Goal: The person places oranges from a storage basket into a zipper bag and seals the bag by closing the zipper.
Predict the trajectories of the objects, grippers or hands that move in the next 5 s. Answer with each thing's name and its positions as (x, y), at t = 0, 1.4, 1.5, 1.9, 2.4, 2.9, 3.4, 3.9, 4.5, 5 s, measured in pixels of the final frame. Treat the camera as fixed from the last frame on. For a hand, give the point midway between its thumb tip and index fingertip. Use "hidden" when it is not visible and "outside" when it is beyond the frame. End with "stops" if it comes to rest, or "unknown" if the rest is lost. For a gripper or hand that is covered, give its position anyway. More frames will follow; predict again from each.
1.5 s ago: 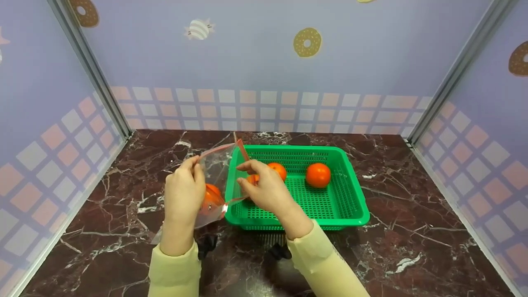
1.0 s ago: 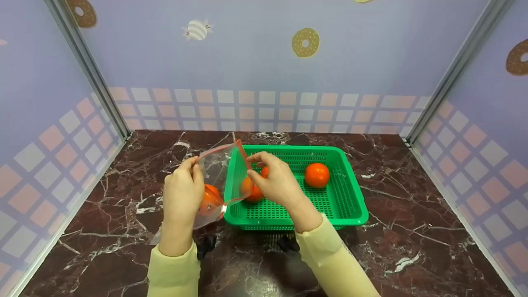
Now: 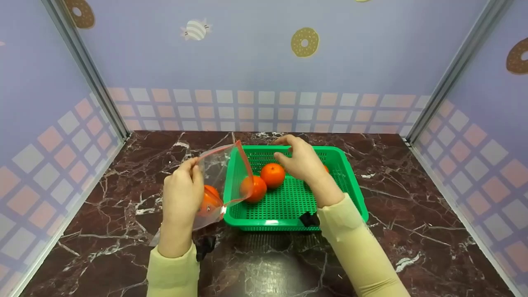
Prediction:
orange: (319, 175) (319, 175) (319, 175) (319, 175) (316, 176) (316, 177) (313, 172) (307, 162) (302, 150) (295, 147)
right hand: (271, 146) (302, 159) (303, 160) (305, 164) (304, 169) (306, 170) (303, 165) (298, 154) (295, 141) (290, 136)

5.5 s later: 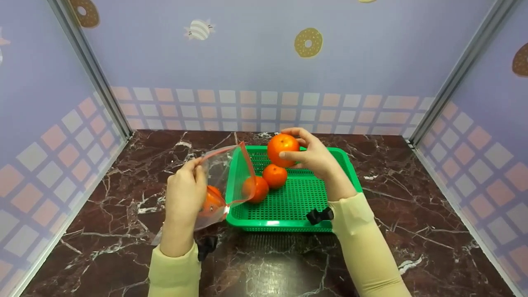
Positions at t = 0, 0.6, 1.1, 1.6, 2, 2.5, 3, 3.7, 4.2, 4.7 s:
orange: (283, 150) (262, 162) (244, 176) (230, 185) (219, 189) (218, 191) (211, 193) (205, 197) stops
left hand: (198, 159) (198, 159) (198, 160) (198, 160) (198, 159) (194, 159) (174, 153) (186, 156) stops
right hand: (277, 140) (255, 154) (235, 168) (225, 175) (229, 176) (248, 176) (238, 164) (242, 164) (243, 163) (253, 155)

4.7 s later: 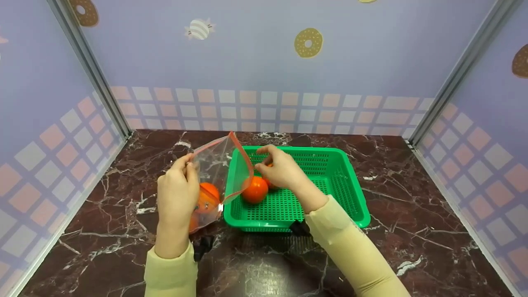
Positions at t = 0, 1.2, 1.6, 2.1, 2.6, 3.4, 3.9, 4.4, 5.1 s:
orange: (274, 178) (274, 178) (274, 178) (274, 176) (278, 178) (280, 175) (279, 168) (279, 161) (270, 151)
right hand: (253, 156) (264, 156) (266, 165) (267, 172) (269, 177) (272, 172) (272, 165) (272, 156) (262, 146)

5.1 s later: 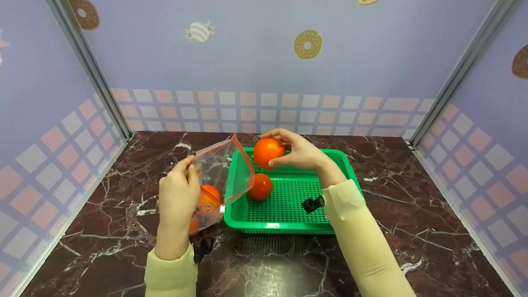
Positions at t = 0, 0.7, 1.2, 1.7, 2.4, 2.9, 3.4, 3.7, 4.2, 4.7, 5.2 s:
orange: (269, 153) (243, 169) (231, 179) (213, 191) stops
right hand: (262, 148) (236, 166) (223, 177) (222, 176) (232, 166) (243, 158) (251, 153) (253, 154) (257, 161) (255, 170) (253, 176)

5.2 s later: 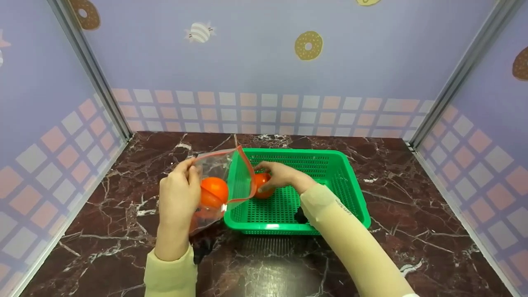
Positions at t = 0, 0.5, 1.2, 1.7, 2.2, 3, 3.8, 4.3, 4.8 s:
orange: (213, 192) (213, 192) (213, 192) (213, 192) (213, 192) (212, 193) (211, 200) (211, 200) (201, 205)
orange: (262, 186) (262, 185) (261, 177) (264, 163) (263, 155) (232, 171) (234, 180) (235, 179) (215, 177)
left hand: (191, 159) (192, 159) (192, 159) (191, 159) (192, 159) (192, 159) (191, 159) (191, 159) (172, 157)
right hand: (253, 177) (255, 180) (256, 173) (260, 157) (258, 151) (225, 169) (241, 161) (247, 182) (239, 164)

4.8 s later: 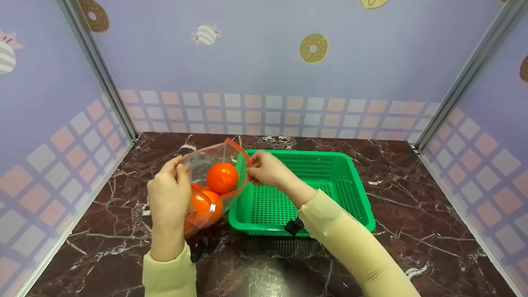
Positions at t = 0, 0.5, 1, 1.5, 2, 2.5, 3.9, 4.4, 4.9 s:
clear zipper bag with red seal: (210, 186) (202, 178) (209, 179) (206, 179) (190, 183) (186, 185) (195, 186) (193, 188) (188, 188)
orange: (222, 177) (198, 165) (214, 169) (215, 168) (216, 190) (218, 191) (219, 196) stops
left hand: (178, 157) (164, 150) (201, 183) (184, 176) (147, 151) (127, 148) (155, 146) (144, 147) (138, 148)
right hand: (244, 165) (227, 137) (228, 135) (231, 130) (233, 134) (237, 136) (163, 148) (176, 148) (190, 146)

